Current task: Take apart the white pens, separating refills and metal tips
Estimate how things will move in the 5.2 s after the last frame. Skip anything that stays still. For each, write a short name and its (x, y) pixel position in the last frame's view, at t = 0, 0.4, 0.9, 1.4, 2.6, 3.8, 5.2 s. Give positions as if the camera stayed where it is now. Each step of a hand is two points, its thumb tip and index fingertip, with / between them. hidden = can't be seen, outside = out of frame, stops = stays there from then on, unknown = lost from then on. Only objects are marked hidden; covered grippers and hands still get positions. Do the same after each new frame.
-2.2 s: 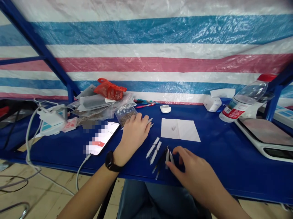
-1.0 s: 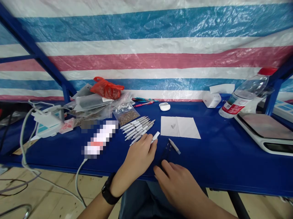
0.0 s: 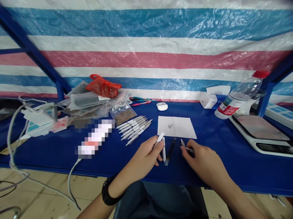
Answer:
white pen barrel: (159, 139) (159, 126) (159, 120) (159, 122) (160, 130) (155, 125) (163, 129)
grey pen grip with metal tip: (189, 150) (188, 139) (179, 142) (165, 151) (189, 126) (173, 124) (202, 121)
grey pen grip with metal tip: (183, 144) (173, 146) stops
thin black pen refill: (170, 151) (170, 151) (170, 151) (164, 159) (171, 120) (162, 112) (173, 122)
left hand: (166, 140)/(163, 150) (163, 129)/(158, 139) (167, 121)/(155, 130) (167, 122)/(155, 130) (168, 122)/(167, 135) (161, 113)/(152, 133) (172, 126)/(154, 139)
right hand: (182, 147)/(189, 154) (179, 136)/(181, 145) (175, 150)/(171, 153) (172, 152)/(167, 156) (183, 116)/(180, 121) (168, 126)/(170, 127) (182, 114)/(183, 117)

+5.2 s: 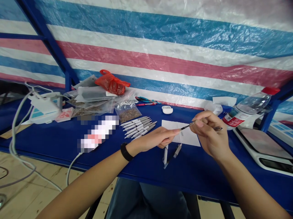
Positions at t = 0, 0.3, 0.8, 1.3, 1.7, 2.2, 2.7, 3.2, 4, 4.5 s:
white pen barrel: (173, 133) (174, 131) hidden hidden hidden hidden (171, 133) (173, 133) (171, 131) (169, 126)
grey pen grip with metal tip: (217, 130) (207, 132) (208, 126) (204, 126) (200, 128) (200, 126) (193, 128) (187, 130) (182, 128) (182, 121)
left hand: (182, 130)/(162, 141) (182, 129)/(161, 140) (183, 129)/(162, 140) (185, 132)/(163, 140) (185, 132)/(163, 141) (185, 132)/(163, 142) (184, 133)/(164, 141) (179, 135)/(179, 140) (177, 132)/(166, 138) (175, 126)/(164, 134)
right hand: (197, 120)/(196, 123) (186, 124)/(187, 126) (217, 107)/(200, 128) (201, 113)/(193, 127) (198, 114)/(190, 127) (200, 112)/(192, 125) (189, 116)/(178, 126) (181, 120)/(165, 120) (183, 119)/(190, 132) (182, 121)/(178, 121)

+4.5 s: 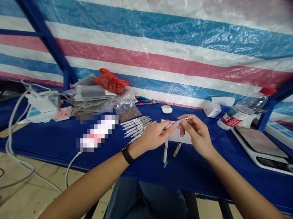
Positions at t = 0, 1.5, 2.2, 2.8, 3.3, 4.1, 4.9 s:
grey pen grip with metal tip: (182, 120) (183, 125) (184, 125) stops
right hand: (182, 120)/(178, 120) (181, 121)/(184, 129) (179, 122)/(184, 132) (178, 120)/(187, 137) (176, 122)/(181, 134) (176, 122)/(182, 133) (175, 122)/(184, 134)

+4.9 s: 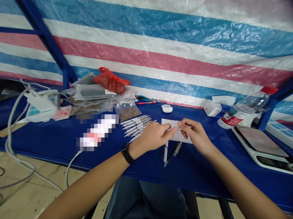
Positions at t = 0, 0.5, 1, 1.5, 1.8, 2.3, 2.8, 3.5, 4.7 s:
white pen barrel: (173, 129) (173, 129) (156, 116) (146, 124) hidden hidden hidden hidden hidden
white pen barrel: (166, 152) (166, 152) (166, 152) (166, 152) (167, 150) (162, 139) (171, 138) (164, 128) (167, 132)
grey pen grip with metal tip: (184, 127) (184, 127) (167, 112) (153, 120) hidden hidden hidden hidden hidden
grey pen grip with metal tip: (178, 149) (178, 149) (178, 149) (178, 149) (179, 149) (178, 149) (180, 150) (197, 120) (199, 123)
thin black pen refill: (170, 158) (170, 158) (170, 158) (170, 158) (170, 158) (170, 158) (174, 141) (177, 127) (180, 124)
left hand: (176, 128)/(164, 138) (175, 127)/(163, 136) (161, 116)/(153, 119) (144, 119)/(142, 120) (168, 142)/(162, 145) (159, 141)/(158, 143) (170, 140)/(169, 144) (173, 132)/(170, 134) (178, 132)/(175, 139)
right hand: (176, 121)/(184, 133) (175, 122)/(183, 133) (181, 117)/(184, 129) (184, 120)/(190, 129) (184, 148)/(179, 148) (185, 153)/(181, 151) (187, 153)/(184, 151) (193, 124)/(194, 123) (190, 117)/(185, 122)

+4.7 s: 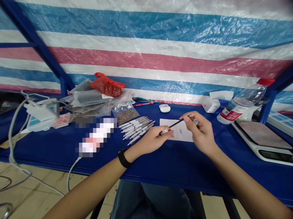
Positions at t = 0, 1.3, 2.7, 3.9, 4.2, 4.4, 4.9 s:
white pen barrel: (164, 131) (161, 129) (168, 139) (168, 141) (168, 141) (167, 141) (168, 136)
grey pen grip with metal tip: (194, 121) (187, 127) (190, 120) (187, 113) (192, 115) (192, 115) (178, 127)
thin black pen refill: (175, 123) (168, 122) (176, 127) (178, 129) (177, 130) (177, 130) hidden
left hand: (174, 131)/(172, 139) (172, 127)/(169, 137) (178, 132)/(171, 149) (178, 134)/(171, 151) (177, 130)/(172, 150) (177, 130)/(171, 149) (177, 135)/(171, 145)
right hand: (183, 116)/(180, 121) (179, 129)/(183, 131) (180, 117)/(181, 124) (188, 111)/(182, 115) (189, 113)/(191, 113) (194, 109)/(189, 114) (175, 125)/(174, 131)

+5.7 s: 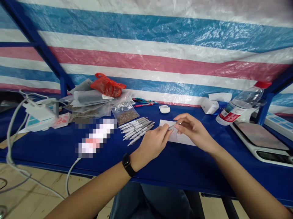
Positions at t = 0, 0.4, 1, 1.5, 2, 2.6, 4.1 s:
white pen barrel: (170, 128) (181, 134) (183, 130) (185, 126) (182, 125) (183, 126) (138, 126)
grey pen grip with metal tip: (178, 123) (191, 134) (213, 156) (190, 124) (189, 123) (191, 124) (147, 123)
left hand: (170, 131)/(167, 134) (175, 136)/(180, 134) (194, 148)/(198, 147) (186, 127)/(182, 132) (182, 127)/(179, 133) (183, 128)/(180, 132) (143, 133)/(139, 119)
right hand: (174, 124)/(174, 123) (175, 153)/(169, 138) unknown

